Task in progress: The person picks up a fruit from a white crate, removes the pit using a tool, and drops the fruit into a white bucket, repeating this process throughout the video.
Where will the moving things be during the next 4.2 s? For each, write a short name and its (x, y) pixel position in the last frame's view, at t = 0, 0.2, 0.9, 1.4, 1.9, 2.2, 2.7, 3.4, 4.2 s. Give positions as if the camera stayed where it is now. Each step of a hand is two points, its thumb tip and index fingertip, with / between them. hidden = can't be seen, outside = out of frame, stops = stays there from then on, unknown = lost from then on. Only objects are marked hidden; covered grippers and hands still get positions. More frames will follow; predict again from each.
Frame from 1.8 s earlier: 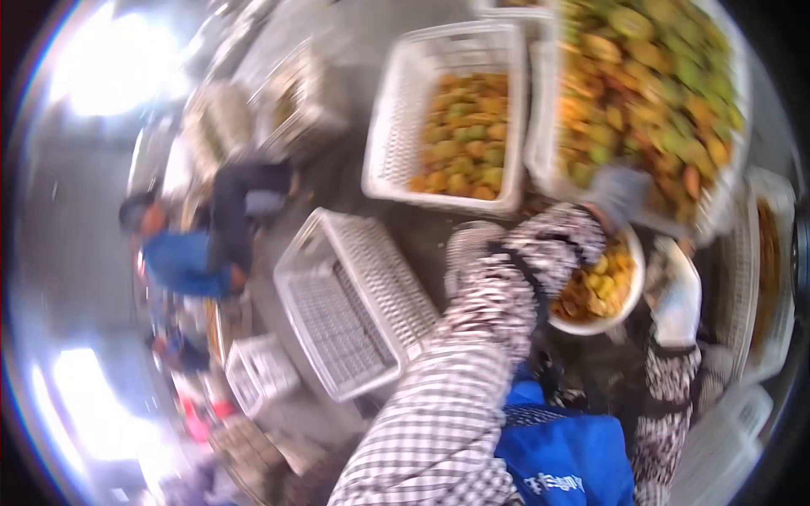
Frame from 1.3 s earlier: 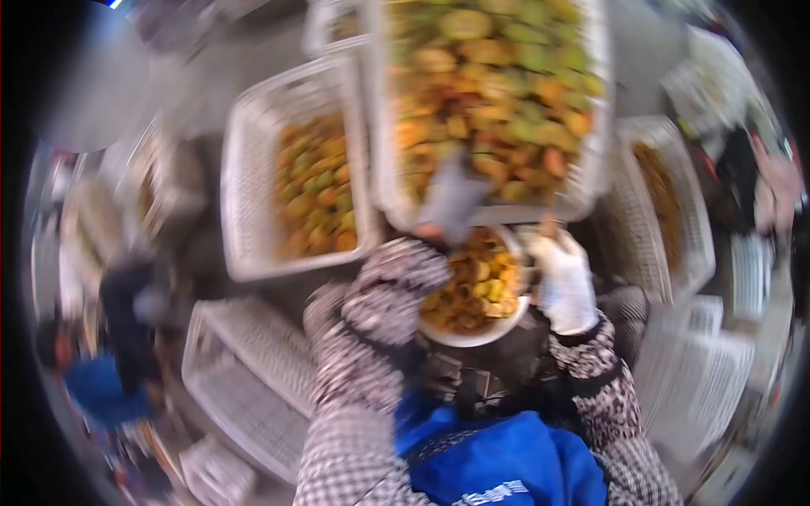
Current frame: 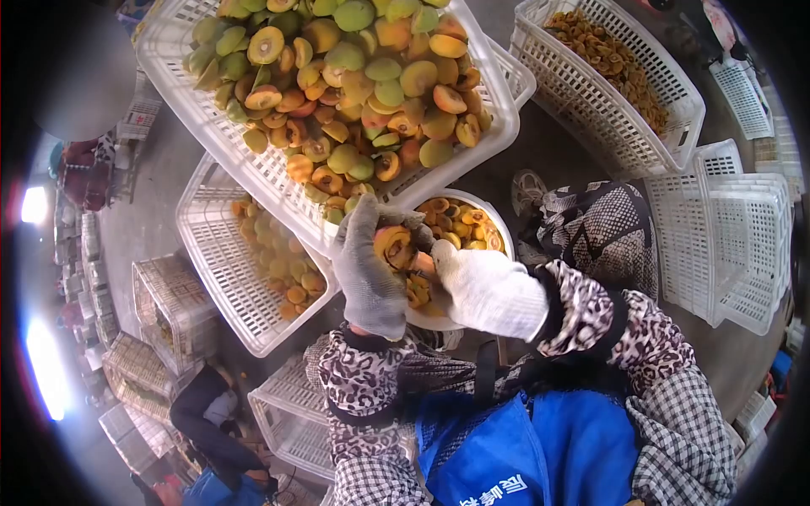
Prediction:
pitting tool with wooden handle: (421, 262) (420, 262) (418, 297) (486, 249) (417, 246) (400, 272) (396, 266) (406, 283) (402, 321)
yellow peach half: hidden hidden hidden hidden (350, 201) (348, 251) (364, 274) (377, 268) (331, 283)
left hand: (384, 209)/(394, 208) (380, 210)/(403, 219) (370, 208)/(401, 227) (351, 166)/(337, 161) (343, 196)/(345, 177) (306, 232)/(347, 210) (363, 254)/(372, 238) (380, 243)/(390, 244) (304, 253)/(325, 257)
right hand: (430, 282)/(433, 271) (431, 292)/(436, 285) (443, 341)/(439, 339) (491, 263)/(493, 254) (435, 274)/(440, 253) (418, 304)/(418, 282) (415, 280)/(429, 261) (414, 313)/(419, 305) (433, 360)/(427, 350)

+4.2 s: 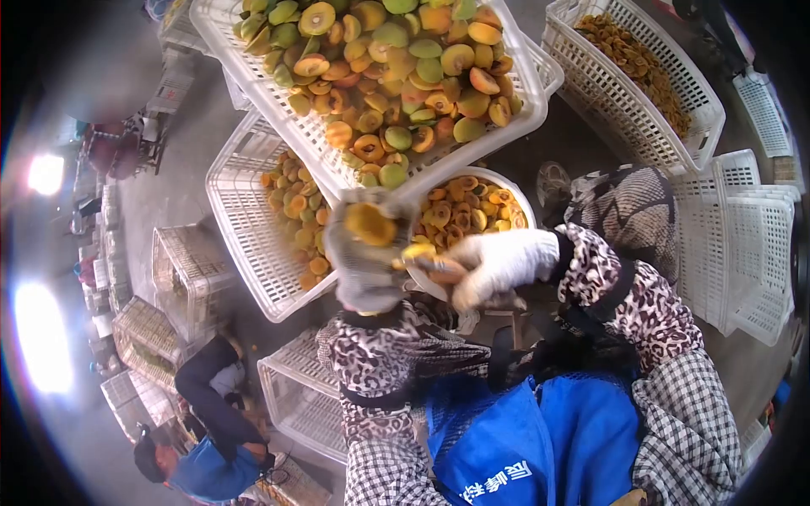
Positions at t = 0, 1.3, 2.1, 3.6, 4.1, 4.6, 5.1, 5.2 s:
pitting tool with wooden handle: (434, 266) (437, 204) (433, 226) (440, 219) (457, 227) (442, 307) (535, 229) (508, 209)
orange peach half: hidden (408, 182) (415, 210) (425, 197) (451, 204) (335, 217) hidden hidden
left hand: (347, 193)/(367, 198) (367, 176)/(404, 159) (394, 179)/(423, 177) (396, 169)/(424, 172) (449, 173)/(456, 179) (345, 187)/(342, 176) (411, 161)/(411, 144) (398, 153)/(394, 134)
right hand: (462, 304)/(455, 299) (450, 229)/(457, 208) (451, 245)/(456, 227) (457, 246)/(457, 248) (472, 260)/(463, 263) (466, 333)/(463, 321) (542, 243)/(541, 235) (512, 222)/(517, 207)

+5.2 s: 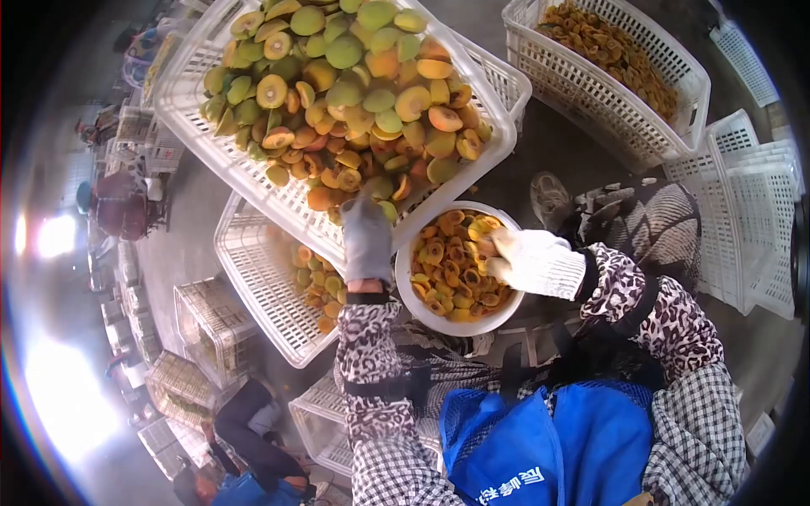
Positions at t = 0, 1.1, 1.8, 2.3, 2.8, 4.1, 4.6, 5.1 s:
pitting tool with wooden handle: (487, 248) (416, 264) (416, 273) (408, 290) (479, 267) (460, 259) (453, 247) (430, 254)
yellow-green peach half: hidden (351, 259) (390, 268) (382, 281) hidden hidden hidden hidden
green peach half: hidden hidden hidden hidden hidden hidden (385, 240) (400, 249)
left hand: (377, 206)/(370, 187) (318, 238)/(339, 229) (360, 238)/(397, 233) (353, 237)/(386, 258) (281, 275)/(265, 273) (370, 240)/(370, 230) (364, 229)/(376, 204) (409, 245)/(380, 218)
right hand: (493, 261)/(497, 244) (426, 289)/(431, 269) (426, 294)/(436, 275) (417, 315)/(417, 312) (489, 267)/(502, 267) (466, 274)/(465, 258) (463, 279)/(451, 247) (441, 274)/(451, 253)

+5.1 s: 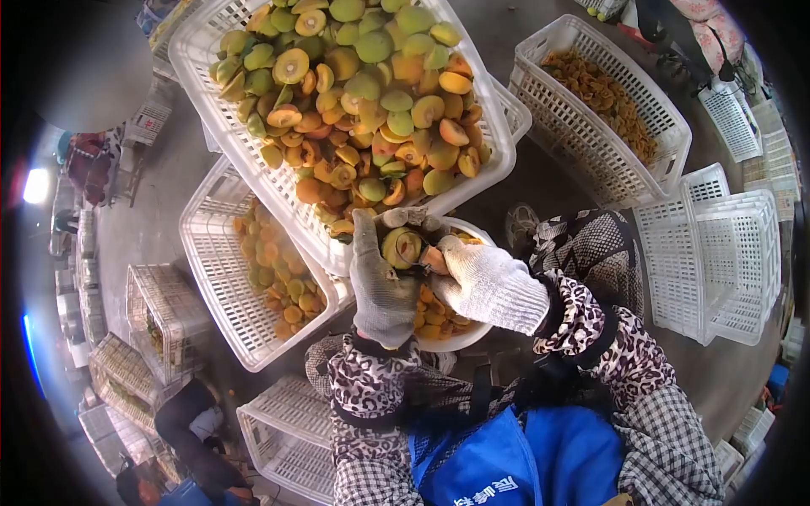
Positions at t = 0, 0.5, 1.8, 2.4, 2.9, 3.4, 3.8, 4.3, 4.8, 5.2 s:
pitting tool with wooden handle: (429, 258) (426, 277) (434, 296) (490, 268) (486, 276) (479, 267) hidden hidden hidden hidden
green peach half: (402, 248) (406, 261) (416, 283) hidden hidden hidden hidden hidden hidden hidden
left hand: (412, 245)/(388, 213) (364, 222)/(410, 229) (384, 237)/(431, 264) (269, 222)/(259, 218) (330, 187)/(318, 176) (227, 275)/(209, 271) (346, 238)/(332, 224) (345, 224)/(332, 218) (329, 446)/(316, 446) outside
right hand: (439, 279)/(449, 259) (433, 303)/(439, 298) (445, 333)/(437, 339) (485, 286)/(491, 270) (491, 292)/(497, 273) (482, 292)/(482, 289) (509, 381)/(505, 380) (510, 350)/(508, 347) (514, 336)/(508, 328) (488, 325)/(468, 309)

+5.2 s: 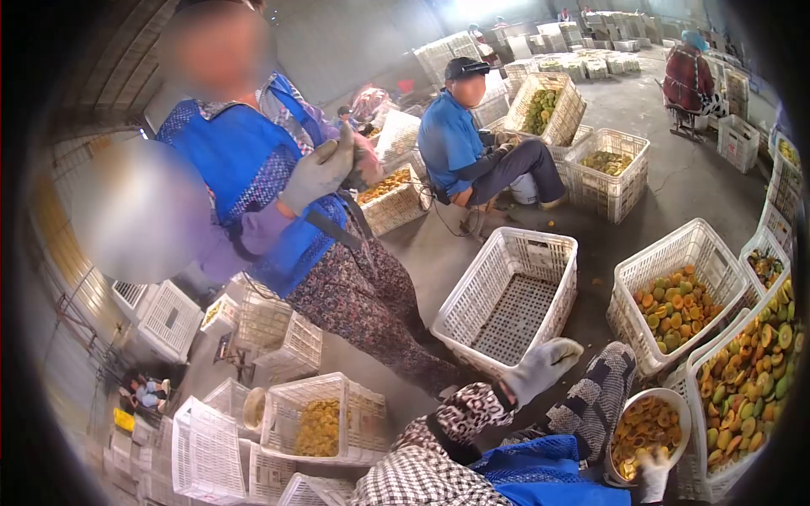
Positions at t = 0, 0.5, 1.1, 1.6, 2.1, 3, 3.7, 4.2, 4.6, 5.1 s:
left hand: (576, 359)/(579, 351) (491, 441)/(492, 435) (458, 503)/(461, 497) (454, 495)/(452, 491) (490, 399)/(489, 389) (735, 375)/(741, 361) (741, 391)/(755, 368) (738, 398)/(757, 362) (726, 413)/(749, 385) (730, 403)/(743, 393)
right hand: (637, 466)/(643, 454) (698, 465)/(697, 462) (690, 452)/(690, 449) (671, 460)/(678, 440) unknown

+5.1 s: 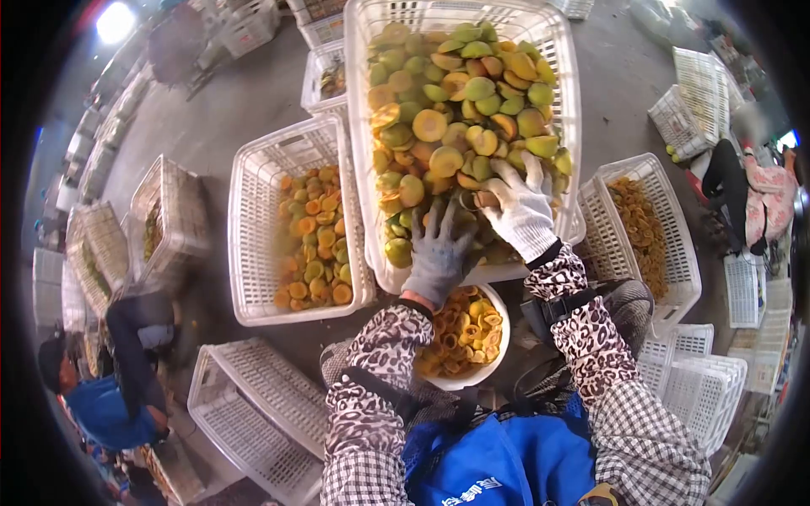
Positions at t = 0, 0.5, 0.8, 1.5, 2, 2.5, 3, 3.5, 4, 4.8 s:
pitting tool with wooden handle: hidden hidden hidden (558, 361) (465, 293) (460, 299) (454, 317) (462, 346) (501, 323) (470, 301)
large yellow peach half: hidden hidden (349, 314) (421, 299) (443, 276) (448, 288) (453, 295) (411, 309) hidden hidden
left hand: (470, 249)/(472, 224) (419, 200)/(395, 182) (314, 307)/(339, 292) (370, 283)/(410, 259) (416, 257)/(444, 249) (442, 261)/(454, 260) (448, 260)/(461, 277) (394, 272)/(404, 279) (482, 235)/(480, 224) (420, 254)/(446, 245)
right hand: (493, 201)/(494, 187) (517, 225)/(514, 207) (522, 255)/(518, 234) (564, 384)/(554, 353) (478, 315)/(489, 300) (470, 324)/(479, 304) (458, 337)/(454, 332) (461, 358)/(458, 346) (491, 331)/(486, 316) (477, 326)/(489, 308)

